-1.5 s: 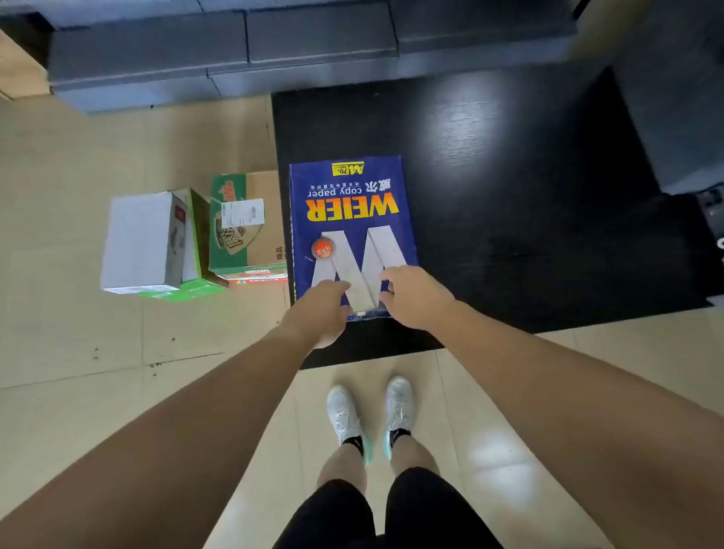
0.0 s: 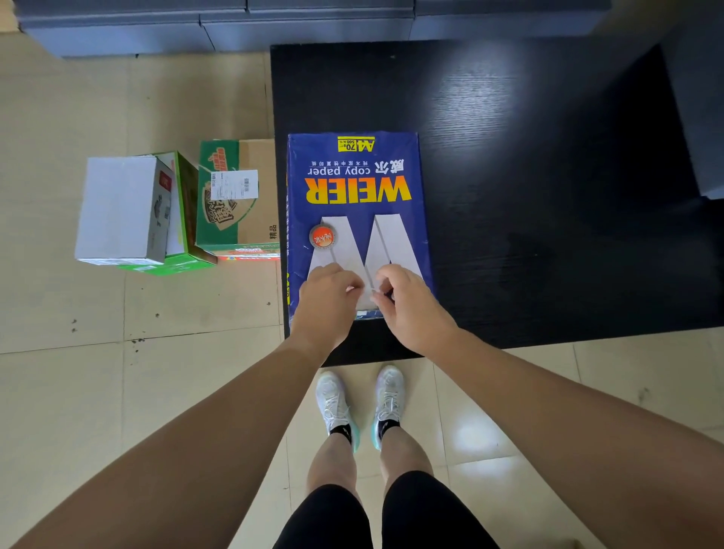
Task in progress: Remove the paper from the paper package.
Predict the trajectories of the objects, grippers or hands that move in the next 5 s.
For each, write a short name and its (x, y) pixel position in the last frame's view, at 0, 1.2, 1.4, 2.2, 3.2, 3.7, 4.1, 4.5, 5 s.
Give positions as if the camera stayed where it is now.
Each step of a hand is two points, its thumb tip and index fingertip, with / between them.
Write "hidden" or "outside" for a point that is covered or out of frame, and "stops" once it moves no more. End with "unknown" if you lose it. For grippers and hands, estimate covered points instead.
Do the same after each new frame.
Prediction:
left hand: (353, 284)/(359, 287) (358, 299)/(362, 301) (360, 312)/(363, 320) (358, 341)/(359, 343) (359, 338)/(352, 324) (359, 332)/(353, 322) (353, 300)/(352, 301) (352, 301)/(351, 304) (354, 310)/(351, 314)
right hand: (377, 294)/(378, 291) (382, 301)/(382, 306) (381, 312)/(382, 319) (380, 343)/(384, 351) (430, 309)/(431, 302) (430, 308)/(423, 312) (428, 308)/(423, 310) (429, 307)/(429, 310) (434, 334)/(428, 340)

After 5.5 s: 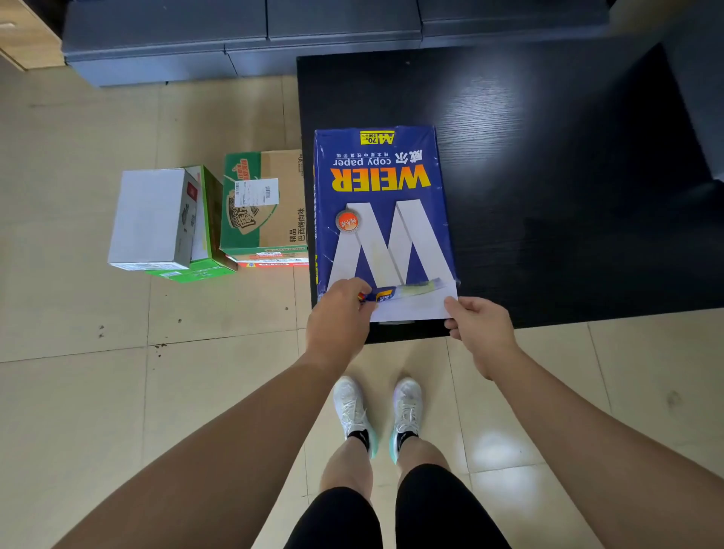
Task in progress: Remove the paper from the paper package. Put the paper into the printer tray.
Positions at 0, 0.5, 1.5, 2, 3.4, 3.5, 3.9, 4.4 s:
blue WEIER copy paper package: (381, 215) (378, 215) (378, 197) stops
stack of white paper: (405, 307) (400, 317) (393, 330) (399, 351) outside outside outside outside
left hand: (369, 299)/(369, 292) (357, 315)/(343, 296) (360, 320)/(352, 322) (369, 370)/(364, 361) outside outside outside outside
right hand: (449, 297)/(449, 303) (446, 301)/(442, 310) (438, 313)/(433, 314) (447, 352)/(442, 351) outside outside outside outside

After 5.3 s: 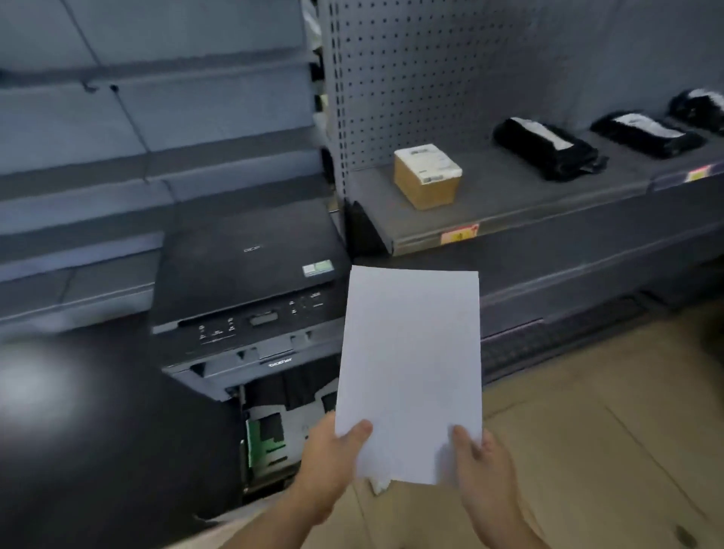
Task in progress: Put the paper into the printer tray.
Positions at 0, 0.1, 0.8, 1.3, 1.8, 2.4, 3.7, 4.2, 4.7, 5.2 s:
stack of white paper: (411, 371) (389, 387) (314, 449) (297, 433) (297, 418) (297, 408) stops
left hand: (364, 422)/(369, 414) (353, 448)/(354, 440) (289, 502)/(289, 500) (271, 476)/(272, 479) (267, 447)/(267, 447) (272, 431)/(265, 433) (261, 464)/(253, 443) (273, 458)/(284, 455) (248, 447)/(245, 438) (245, 449)/(247, 449)
right hand: (455, 429)/(451, 437) (436, 436)/(436, 446) (364, 469)/(361, 474) (343, 445)/(343, 460) (337, 419)/(344, 434) (331, 402)/(338, 413) (344, 435)/(347, 406) (333, 433)/(325, 433) (349, 407)/(360, 404) (351, 409)/(356, 418)

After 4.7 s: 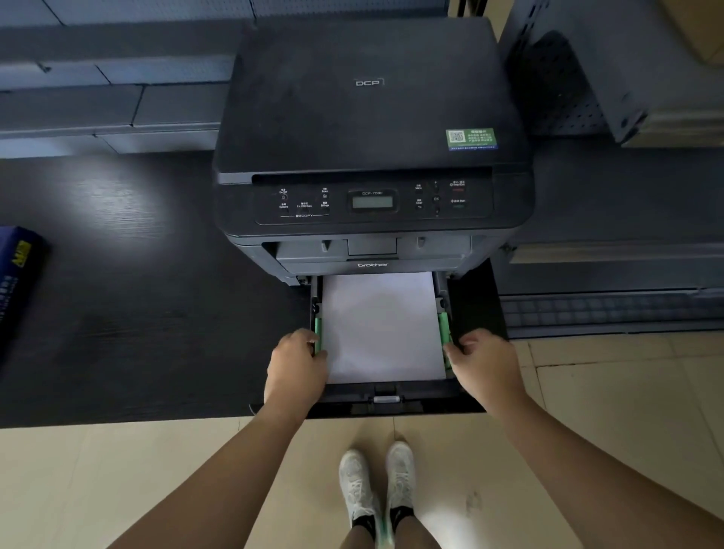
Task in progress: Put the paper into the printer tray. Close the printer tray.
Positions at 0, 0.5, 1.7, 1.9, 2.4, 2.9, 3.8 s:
black printer paper tray: (382, 391) (382, 391) (382, 391) (382, 391) (382, 391) (382, 391) (380, 373)
left hand: (318, 352)/(315, 338) (315, 353)/(316, 350) (312, 353)/(317, 351) (312, 353)/(317, 351) (311, 354)/(317, 352) (314, 351)/(317, 358) (290, 403)/(265, 374)
right hand: (448, 344)/(460, 343) (449, 346)/(453, 360) (446, 347)/(450, 356) (446, 346)/(450, 357) (446, 347)/(451, 357) (441, 345)/(455, 355) (467, 398)/(470, 381)

